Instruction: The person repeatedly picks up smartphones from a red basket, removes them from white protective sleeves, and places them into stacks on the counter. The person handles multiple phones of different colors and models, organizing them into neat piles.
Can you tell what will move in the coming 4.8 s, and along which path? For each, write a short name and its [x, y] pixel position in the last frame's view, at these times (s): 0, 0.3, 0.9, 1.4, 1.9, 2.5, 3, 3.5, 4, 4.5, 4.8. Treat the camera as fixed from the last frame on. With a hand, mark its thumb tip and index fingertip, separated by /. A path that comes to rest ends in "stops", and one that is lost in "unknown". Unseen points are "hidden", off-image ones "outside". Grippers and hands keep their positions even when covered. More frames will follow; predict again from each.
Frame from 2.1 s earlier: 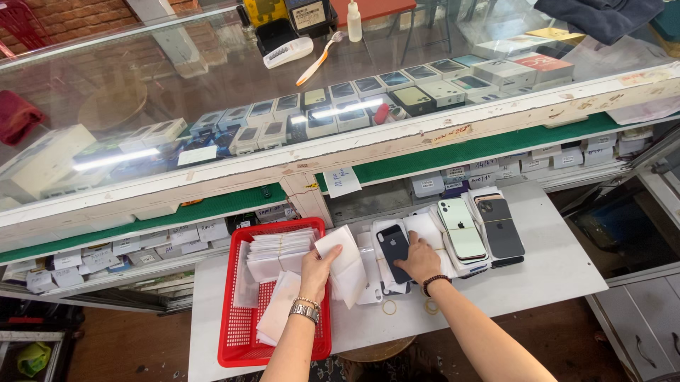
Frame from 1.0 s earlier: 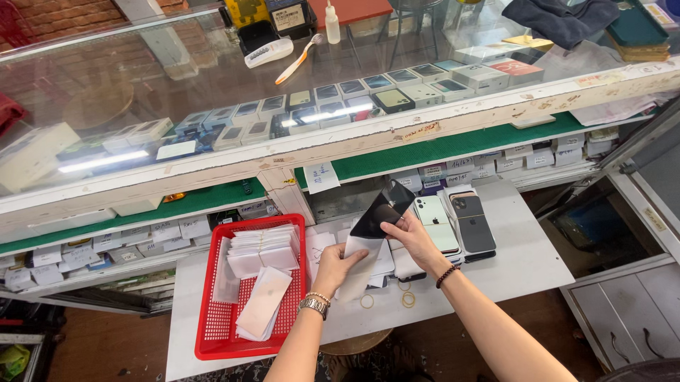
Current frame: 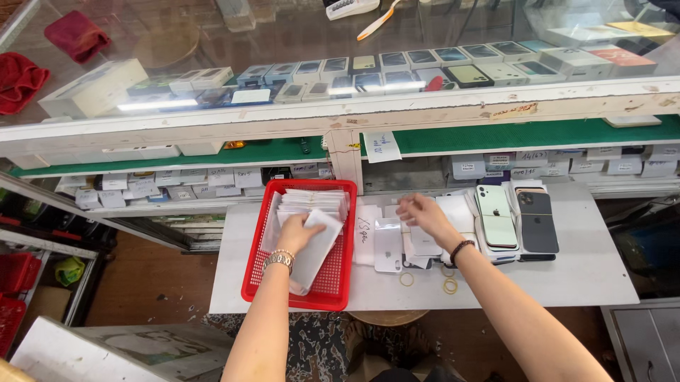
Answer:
white protective sleeve: [314, 249] [313, 261] [302, 261] stops
white protective sleeve: [365, 236] [365, 236] [369, 226] [385, 230] [389, 236] [333, 228] [359, 252] [409, 240] [417, 246] [428, 249] [429, 250]
white phone back panel: [388, 246] [388, 246] [388, 246] [388, 246] [388, 247] [387, 248] [392, 219] [423, 212] [446, 179] [446, 184] [442, 190]
left hand: [326, 226]/[320, 220] [316, 237]/[304, 224] [330, 214]/[331, 211] [351, 213]/[352, 210] [388, 224]/[381, 231] [332, 214]/[335, 215] [364, 234]/[369, 237] [412, 224]/[412, 229] [422, 235]/[420, 235] [431, 239]/[427, 238] [427, 234]/[426, 242]
right hand: [405, 203]/[400, 203] [378, 245]/[376, 235] [364, 242]/[369, 239] [394, 230]/[400, 232] [411, 199]/[411, 197] [386, 250]/[379, 208] [397, 198]/[398, 200] [426, 228]/[416, 214] [465, 184]/[466, 168] [466, 189]/[467, 170] [459, 195]/[456, 176]

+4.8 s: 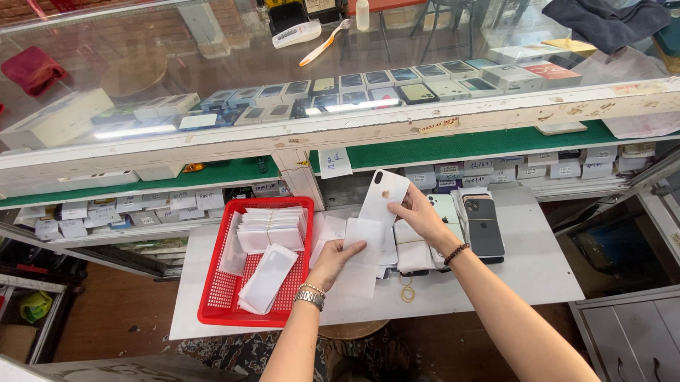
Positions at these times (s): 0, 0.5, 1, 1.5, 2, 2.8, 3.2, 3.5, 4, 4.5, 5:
white protective sleeve: [360, 258] [359, 248] [356, 250] [353, 255] [318, 242] [267, 268] [266, 274] stops
white phone back panel: [382, 201] [383, 181] [374, 191] [362, 215] hidden hidden hidden hidden hidden hidden hidden
white protective sleeve: hidden hidden hidden hidden hidden [319, 238] [326, 232] [336, 219] [321, 235] [332, 236] [327, 226]
left hand: [364, 244]/[366, 251] [366, 245]/[366, 246] [361, 240]/[363, 243] [356, 240]/[360, 246] [316, 223]/[322, 226] [268, 243]/[260, 231] [280, 223]/[281, 220] [326, 202]/[325, 201] [315, 218]/[315, 218] stops
right hand: [390, 205]/[388, 187] [392, 186]/[397, 171] [385, 196]/[387, 180] [372, 211]/[373, 198] [359, 190]/[350, 194] [320, 245]/[338, 229] [328, 237]/[339, 223] [346, 222]/[343, 220] [365, 244]/[390, 207] [381, 228]/[381, 224] [374, 235]/[367, 227]

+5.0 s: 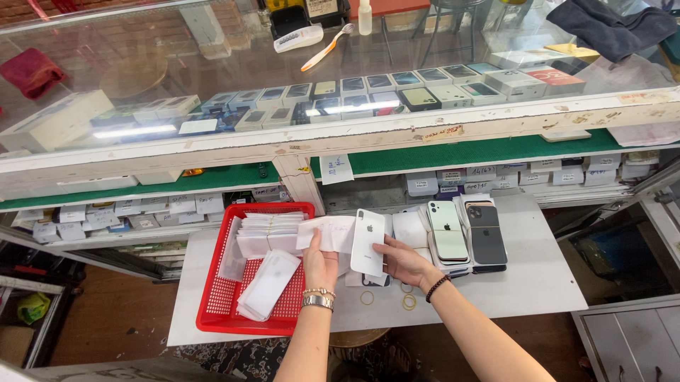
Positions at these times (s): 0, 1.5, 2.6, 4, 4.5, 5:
white protective sleeve: [327, 235] [351, 267] [330, 268] [289, 268] [319, 262] [335, 256]
white phone back panel: [368, 242] [352, 228] [348, 258] [315, 242] [347, 232] [359, 236]
left hand: [315, 228]/[316, 220] [351, 234]/[352, 224] [346, 243]/[342, 247] [297, 228]/[306, 223] [322, 235]/[330, 236] [334, 230]/[337, 227]
right hand: [376, 244]/[368, 235] [355, 246]/[351, 226] [346, 225]/[336, 222] [355, 235]/[371, 212] [339, 231]/[345, 212] [362, 230]/[352, 223]

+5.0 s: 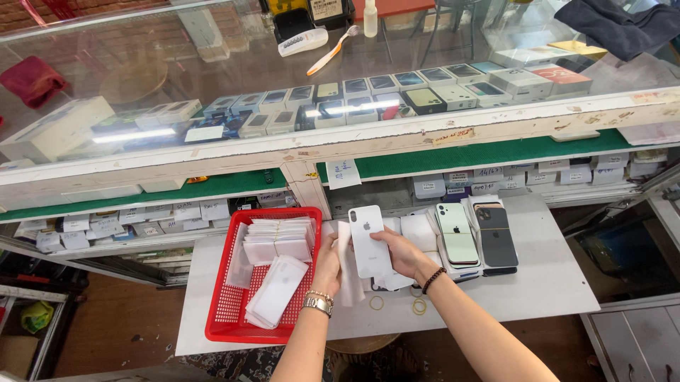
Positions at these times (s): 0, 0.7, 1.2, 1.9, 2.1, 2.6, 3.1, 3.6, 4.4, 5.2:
white protective sleeve: [347, 263] [365, 260] [358, 261] [292, 272] [261, 272] [272, 284] [273, 295] stops
white phone back panel: [370, 241] [395, 208] [386, 217] hidden hidden hidden hidden hidden hidden hidden
white protective sleeve: hidden hidden hidden hidden hidden [326, 256] [324, 250] [341, 222] [321, 259] [381, 268]
white phone back panel: hidden [392, 260] [392, 260] [392, 260] [392, 260] [392, 260] [392, 260] [392, 260] [387, 256] [388, 209]
left hand: [345, 236]/[347, 233] [368, 249]/[366, 247] [362, 250]/[361, 247] [281, 241]/[289, 244] [258, 268]/[257, 255] [267, 271]/[257, 259] [284, 250]/[282, 247] [321, 242]/[326, 252] [322, 241]/[322, 238] [388, 263]/[388, 260]
right hand: [374, 235]/[363, 229] [402, 211]/[404, 198] [393, 217]/[394, 202] [301, 250]/[294, 231] [280, 252]/[280, 225] [323, 264]/[341, 246] [328, 249]/[334, 251] [356, 224]/[360, 224] [383, 260]/[399, 238] [400, 220]/[397, 201]

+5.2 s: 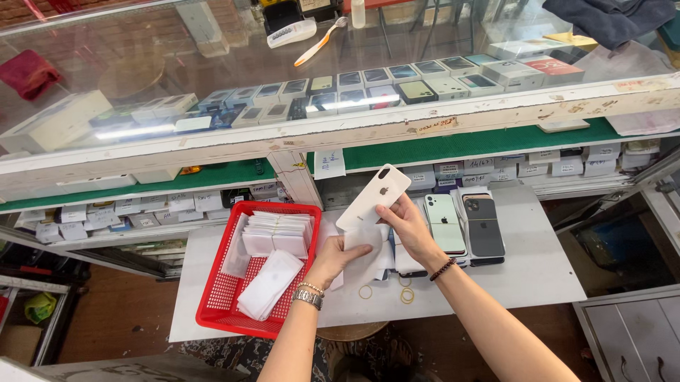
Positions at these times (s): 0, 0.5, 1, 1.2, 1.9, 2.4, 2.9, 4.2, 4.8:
white protective sleeve: [362, 255] [350, 271] [311, 240] [273, 248] [261, 280] hidden hidden hidden hidden
white phone back panel: [373, 198] [358, 220] hidden hidden hidden hidden hidden hidden hidden
stack of sleeved phone backs: [270, 286] [270, 286] [270, 286] [270, 286] [268, 284] [269, 281] [259, 261] [308, 243] [299, 251]
yellow rubber band: [364, 292] [364, 292] [364, 292] [364, 292] [364, 292] [364, 292] [364, 292] hidden [319, 230]
left hand: [368, 249]/[370, 247] [354, 249]/[358, 251] [305, 234]/[306, 228] [268, 249]/[269, 241] [259, 279]/[242, 263] [261, 283]/[258, 271] [251, 269]/[249, 248] [297, 238]/[311, 236] [292, 251]/[306, 241]
right hand: [379, 207]/[377, 188] [363, 208]/[359, 189] [319, 234]/[332, 203] [297, 235]/[314, 215] [263, 273]/[268, 280] [264, 276]/[266, 278] [259, 264]/[260, 247] [353, 285]/[355, 279] [312, 233]/[320, 226]

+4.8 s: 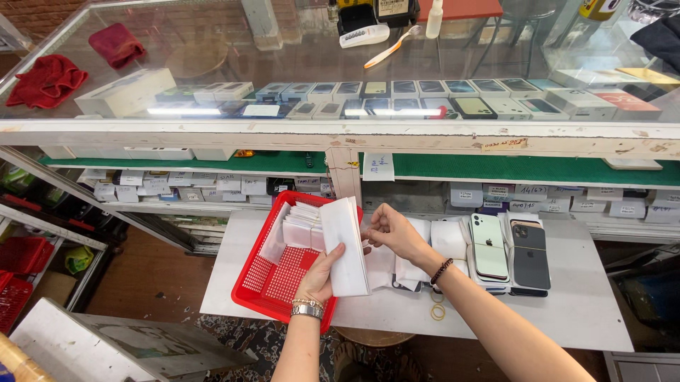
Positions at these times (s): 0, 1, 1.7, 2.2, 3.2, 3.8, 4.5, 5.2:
stack of sleeved phone backs: [345, 247] [357, 249] [327, 248] [303, 246] [302, 230] [314, 238] stops
yellow rubber band: [368, 230] [348, 243] [330, 240] [308, 248] hidden [314, 239] stops
rubber-banded bundle of white sleeves: [412, 260] [412, 260] [412, 260] [412, 260] [412, 260] [412, 260] [412, 260] [406, 234]
left hand: [343, 246]/[355, 239] [364, 245]/[363, 243] [314, 248]/[329, 243] [295, 248]/[302, 242] [295, 229]/[287, 228] [392, 241]/[383, 233] [396, 254]/[385, 237] [409, 235]/[407, 231]
right hand: [366, 232]/[374, 226] [343, 241]/[352, 252] [347, 235]/[334, 233] [304, 258]/[311, 244] [318, 225]/[319, 212] [424, 235]/[423, 235] [413, 255]/[431, 223] [419, 227]/[431, 210]

